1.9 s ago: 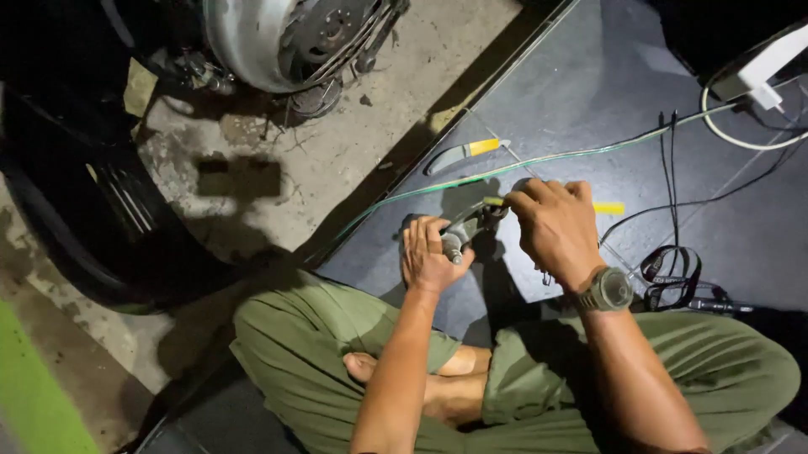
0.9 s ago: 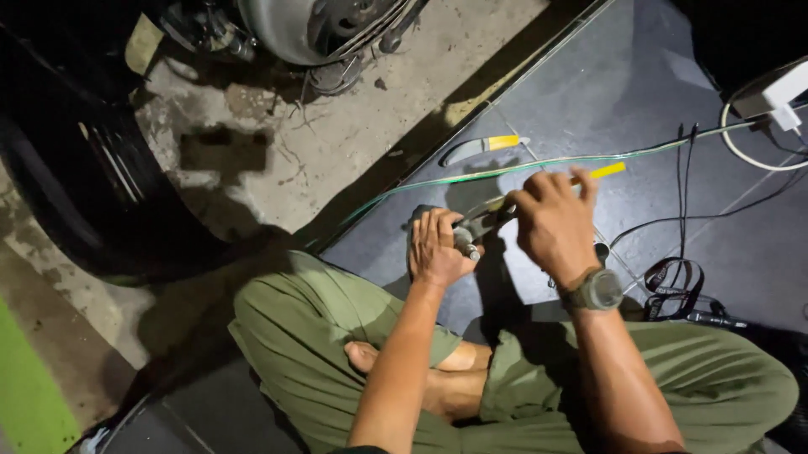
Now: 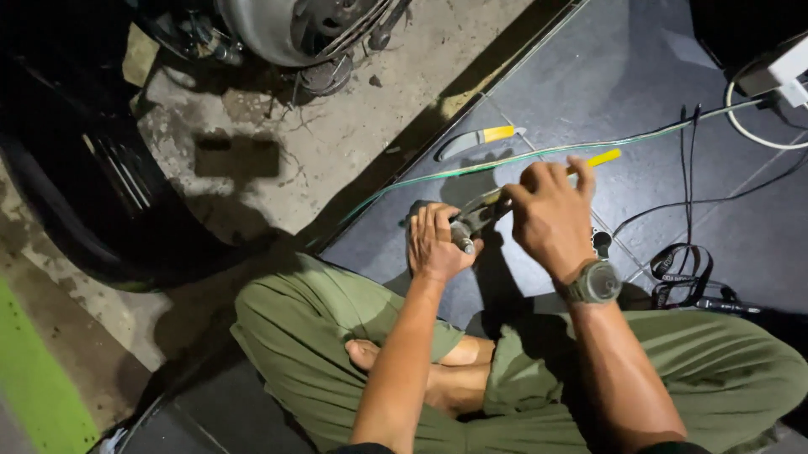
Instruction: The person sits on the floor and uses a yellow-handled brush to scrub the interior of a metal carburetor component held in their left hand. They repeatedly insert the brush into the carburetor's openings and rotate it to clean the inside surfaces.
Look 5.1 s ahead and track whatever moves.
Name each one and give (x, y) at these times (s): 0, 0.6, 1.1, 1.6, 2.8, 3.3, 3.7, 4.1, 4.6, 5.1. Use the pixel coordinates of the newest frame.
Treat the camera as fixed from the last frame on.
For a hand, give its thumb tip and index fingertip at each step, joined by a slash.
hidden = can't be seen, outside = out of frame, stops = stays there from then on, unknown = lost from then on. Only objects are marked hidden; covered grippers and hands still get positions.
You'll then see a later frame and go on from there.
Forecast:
yellow-handled brush: (552, 177) (528, 193) (529, 199) (585, 228) (521, 265) (522, 264) (522, 262) (552, 237) (551, 242) (560, 242)
right hand: (517, 196)/(511, 200) (489, 212)/(490, 213) (489, 216)/(491, 214) (563, 218)/(567, 208) (496, 255)/(498, 253) (495, 255)/(500, 253) (493, 254)/(497, 250) (534, 228)/(530, 218) (529, 230)/(530, 228) (535, 228)/(536, 224)

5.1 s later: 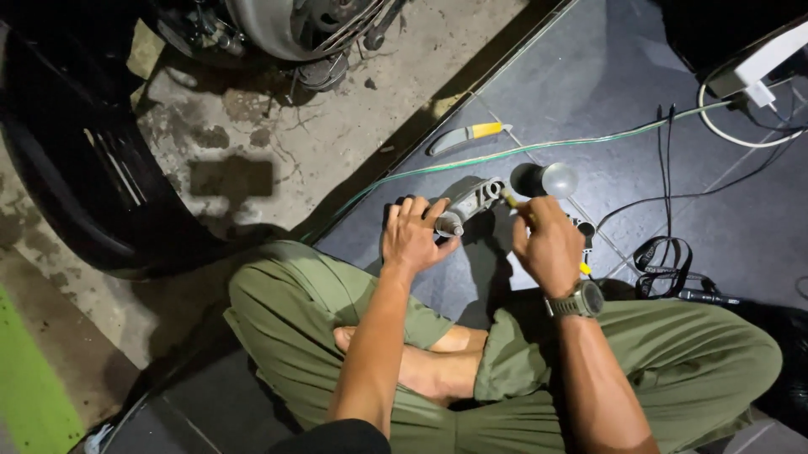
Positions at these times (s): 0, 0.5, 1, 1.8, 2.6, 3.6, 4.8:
yellow-handled brush: (544, 231) (546, 230) (552, 228) (551, 216) (572, 181) (561, 168) (507, 188)
right hand: (520, 218)/(521, 214) (518, 219)/(519, 214) (523, 214)/(524, 210) (526, 201)/(524, 195) (533, 219)/(530, 188) (530, 193)/(517, 174) (477, 203)/(469, 198)

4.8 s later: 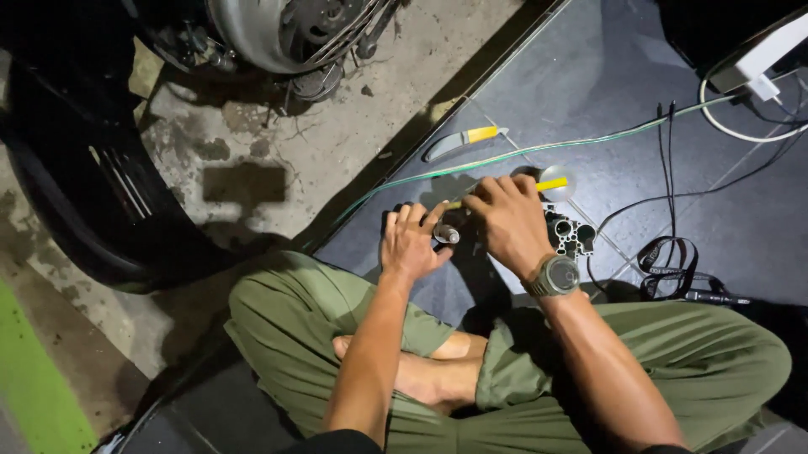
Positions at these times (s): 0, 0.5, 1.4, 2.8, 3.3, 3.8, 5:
yellow-handled brush: (506, 194) (529, 204) (498, 237) (516, 224) (496, 226) (500, 249) (496, 239)
left hand: (451, 248)/(445, 204) (454, 243)/(442, 197) (446, 247)/(442, 198) (449, 248)/(443, 198) (452, 246)/(443, 199) (455, 245)/(443, 199) (431, 243)/(445, 197)
right hand: (477, 210)/(468, 205) (500, 197)/(492, 189) (479, 238)/(472, 218) (504, 231)/(490, 201) (480, 231)/(476, 208) (486, 252)/(484, 225) (483, 242)/(483, 221)

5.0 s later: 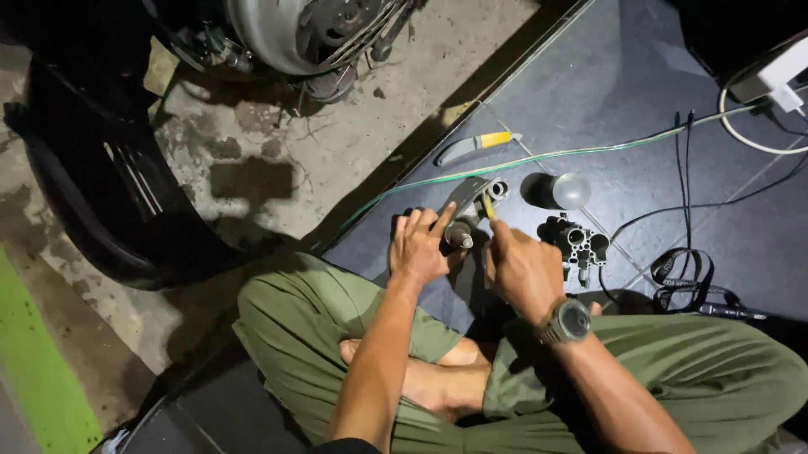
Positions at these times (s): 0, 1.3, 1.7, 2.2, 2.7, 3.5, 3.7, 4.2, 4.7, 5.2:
yellow-handled brush: (506, 246) (504, 251) (505, 276) (510, 265) (516, 260) (564, 190) (543, 192) (545, 192) (513, 200) (548, 182)
left hand: (440, 249)/(455, 203) (466, 252)/(453, 205) (466, 251)/(453, 204) (460, 247)/(457, 202) (464, 252)/(457, 202) (461, 247)/(449, 207) (463, 248)/(449, 207) (461, 249)/(447, 209) (457, 252)/(441, 221) (458, 250)/(442, 224)
right hand: (493, 249)/(493, 228) (494, 264)/(496, 232) (489, 281)/(490, 256) (492, 266)/(491, 243) (507, 259)/(496, 242) (548, 208)/(532, 201) (530, 212)/(510, 209) (530, 214)/(511, 210) (494, 215)/(477, 207) (528, 193)/(507, 186)

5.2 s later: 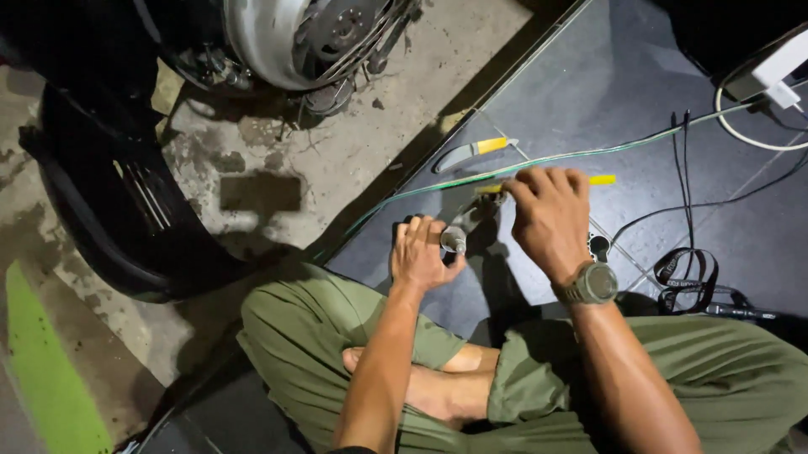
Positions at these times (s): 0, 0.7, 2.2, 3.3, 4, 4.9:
yellow-handled brush: (545, 184) (537, 194) (518, 194) (537, 192) (526, 193) (562, 227)
right hand: (527, 196)/(505, 190) (514, 203)/(500, 195) (497, 213)/(484, 213) (505, 212)/(497, 205) (496, 213)/(487, 210) (541, 224)/(545, 207)

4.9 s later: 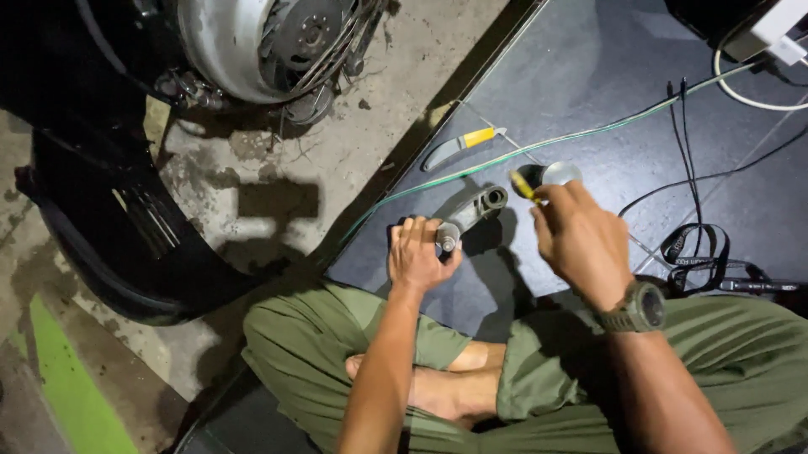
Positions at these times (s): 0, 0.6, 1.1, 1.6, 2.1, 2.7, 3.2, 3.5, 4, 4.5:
yellow-handled brush: (557, 217) (502, 256) (502, 246) (504, 238) (500, 256) (487, 270) (495, 266) (493, 265) (493, 264) (489, 257)
left hand: (456, 248)/(439, 225) (454, 252)/(440, 224) (459, 251)/(438, 225) (457, 246)/(440, 223) (457, 249)/(438, 222) (438, 241)/(439, 223) (437, 245)/(439, 221) (455, 247)/(438, 226) (435, 245)/(442, 222) (443, 244)/(441, 223)
right hand: (534, 216)/(537, 198) (484, 262)/(470, 231) (480, 256)/(476, 221) (493, 245)/(487, 219) (482, 259)/(484, 246) (474, 266)/(476, 259) (478, 270)/(484, 263) (479, 265)/(482, 260) (483, 264)/(485, 265) (475, 260)/(473, 248)

